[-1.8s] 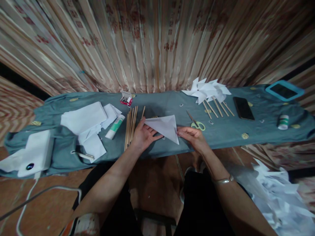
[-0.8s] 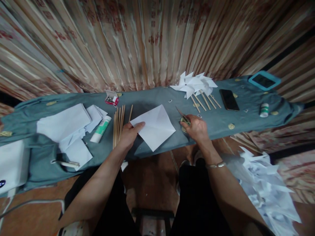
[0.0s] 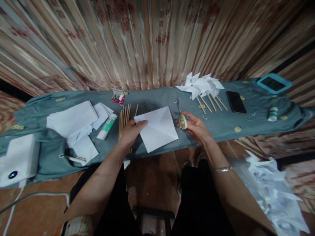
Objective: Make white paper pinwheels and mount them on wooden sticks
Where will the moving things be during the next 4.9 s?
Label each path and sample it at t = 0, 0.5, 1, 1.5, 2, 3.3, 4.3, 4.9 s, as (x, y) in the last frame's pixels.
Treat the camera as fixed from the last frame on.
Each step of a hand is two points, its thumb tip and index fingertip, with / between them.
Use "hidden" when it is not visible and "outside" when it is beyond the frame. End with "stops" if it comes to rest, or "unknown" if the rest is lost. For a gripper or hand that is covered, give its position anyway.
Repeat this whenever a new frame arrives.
creased white paper square: (157, 128) (160, 129) (162, 115) (156, 116) (144, 108) (148, 110) (152, 113) (153, 114)
green-handled scissors: (181, 115) (178, 115) (183, 113) (175, 121) (162, 144) (160, 143) (161, 140) (161, 139)
left hand: (149, 122)/(147, 121) (155, 128)/(153, 123) (157, 127)/(155, 124) (160, 125)/(155, 120) (148, 117)/(140, 108) (151, 120)/(146, 114) (154, 125)/(150, 121) (155, 126)/(152, 124)
right hand: (180, 123)/(180, 114) (172, 124)/(175, 116) (175, 115)/(180, 114) (168, 120)/(172, 119) (160, 149)/(156, 146) (156, 148)/(156, 146) (158, 146)/(157, 145) (157, 144)/(157, 144)

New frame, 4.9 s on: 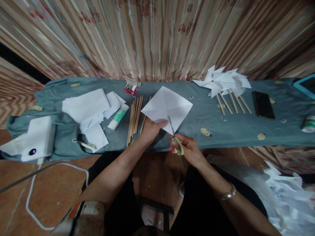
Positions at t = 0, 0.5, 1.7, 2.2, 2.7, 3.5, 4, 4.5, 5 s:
creased white paper square: (167, 108) (168, 109) (166, 109) (163, 109) (172, 124) (173, 111) (155, 103) stops
green-handled scissors: (174, 136) (175, 136) (174, 137) (203, 128) (208, 120) (197, 121) (178, 139) (170, 144) (170, 143)
left hand: (168, 122)/(165, 118) (169, 123)/(166, 119) (167, 122)/(164, 118) (162, 123)/(158, 115) (165, 134)/(163, 128) (169, 120)/(168, 115) (147, 105)/(146, 102) (149, 107)/(147, 103) (147, 108)/(145, 102)
right hand: (170, 141)/(168, 141) (171, 140)/(168, 141) (170, 142)/(167, 144) (199, 133)/(194, 131) (199, 124)/(197, 119) (185, 122)/(191, 123) (175, 141)/(169, 138) (166, 150)/(163, 147) (165, 150)/(163, 146)

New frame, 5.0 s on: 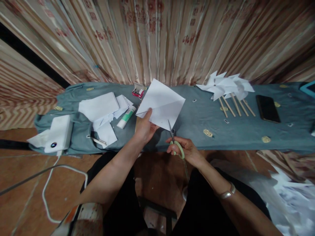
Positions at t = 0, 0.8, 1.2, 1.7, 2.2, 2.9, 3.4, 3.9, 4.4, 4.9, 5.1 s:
creased white paper square: (161, 105) (163, 106) (165, 108) (166, 110) (167, 111) (167, 112) (167, 112) (164, 110) (179, 131) (185, 120) (181, 120)
green-handled scissors: (174, 140) (174, 139) (174, 138) (174, 137) (175, 137) (174, 137) (175, 137) (200, 141) (205, 124) (208, 120) (203, 119)
left hand: (153, 108)/(151, 104) (155, 111)/(156, 106) (155, 112)/(157, 107) (157, 113)/(159, 109) (157, 115)/(161, 111) (158, 115)/(161, 112) (158, 114)/(160, 113) (156, 112)/(155, 107) (173, 126)/(172, 124) (172, 118)/(179, 120) (182, 126)/(180, 122)
right hand: (169, 146)/(167, 144) (168, 145)/(167, 143) (168, 144)/(167, 143) (168, 143)/(167, 142) (168, 142)/(168, 143) (167, 142)/(169, 143) (168, 141)/(168, 144) (198, 146)/(192, 146) (194, 130)/(196, 125) (194, 122)/(198, 120) (190, 121)/(193, 119)

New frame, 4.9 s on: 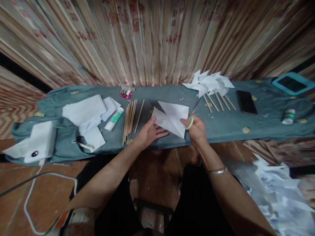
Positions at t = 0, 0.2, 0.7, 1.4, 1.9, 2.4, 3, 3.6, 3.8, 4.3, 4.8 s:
creased white paper square: (170, 118) (167, 118) (151, 110) (153, 111) (153, 111) (153, 111) (156, 112) (156, 114) stops
green-handled scissors: (191, 116) (187, 116) (173, 127) (169, 139) (169, 139) (168, 139) stops
left hand: (156, 116)/(165, 118) (167, 124)/(167, 120) (154, 119)/(150, 109) (154, 119)/(151, 109) (154, 119)/(151, 110) (155, 120)/(152, 112) (156, 122)/(155, 117) (157, 123)/(156, 119) stops
right hand: (179, 120)/(184, 117) (175, 119)/(179, 116) (170, 129)/(167, 132) (166, 144)/(164, 146) (165, 145)/(164, 147) (165, 146)/(164, 146) (164, 145)/(164, 144) (162, 146)/(165, 145) stops

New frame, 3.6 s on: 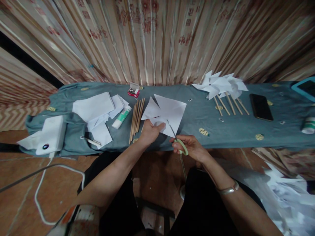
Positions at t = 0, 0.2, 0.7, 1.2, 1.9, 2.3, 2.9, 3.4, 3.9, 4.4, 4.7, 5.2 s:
creased white paper square: (164, 114) (164, 115) (165, 116) (166, 116) (163, 113) (161, 112) (175, 129) (176, 112) (162, 113) (157, 109) (151, 104) (158, 109)
green-handled scissors: (177, 140) (177, 139) (177, 138) (177, 138) (177, 139) (198, 129) (193, 121) (197, 116) (188, 121) (180, 135) stops
left hand: (165, 124)/(164, 120) (166, 124)/(165, 120) (167, 125)/(166, 121) (167, 125)/(166, 121) (164, 123)/(162, 118) (160, 122)/(158, 116) (171, 138)/(171, 132) (164, 116)/(168, 116) (159, 115)/(161, 111) (154, 111)/(156, 107) (148, 106)/(149, 103) (155, 111)/(159, 109)
right hand: (171, 148)/(173, 147) (171, 148)/(172, 146) (170, 146)/(173, 147) (170, 146)/(175, 147) (172, 146)/(173, 147) (195, 132)/(190, 134) (187, 129)/(187, 122) (187, 118)/(190, 119) (180, 124)/(180, 124) (177, 138)/(172, 143) stops

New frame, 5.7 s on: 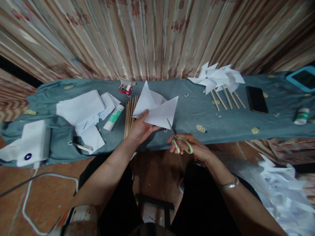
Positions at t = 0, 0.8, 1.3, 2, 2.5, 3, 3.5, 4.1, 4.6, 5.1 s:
creased white paper square: (155, 108) (154, 108) (153, 108) (156, 110) (156, 110) (160, 112) stops
left hand: (149, 111)/(156, 109) (149, 111)/(155, 108) (149, 110)/(154, 107) (151, 112)/(157, 110) (151, 113)/(157, 111) (154, 114)/(159, 112) stops

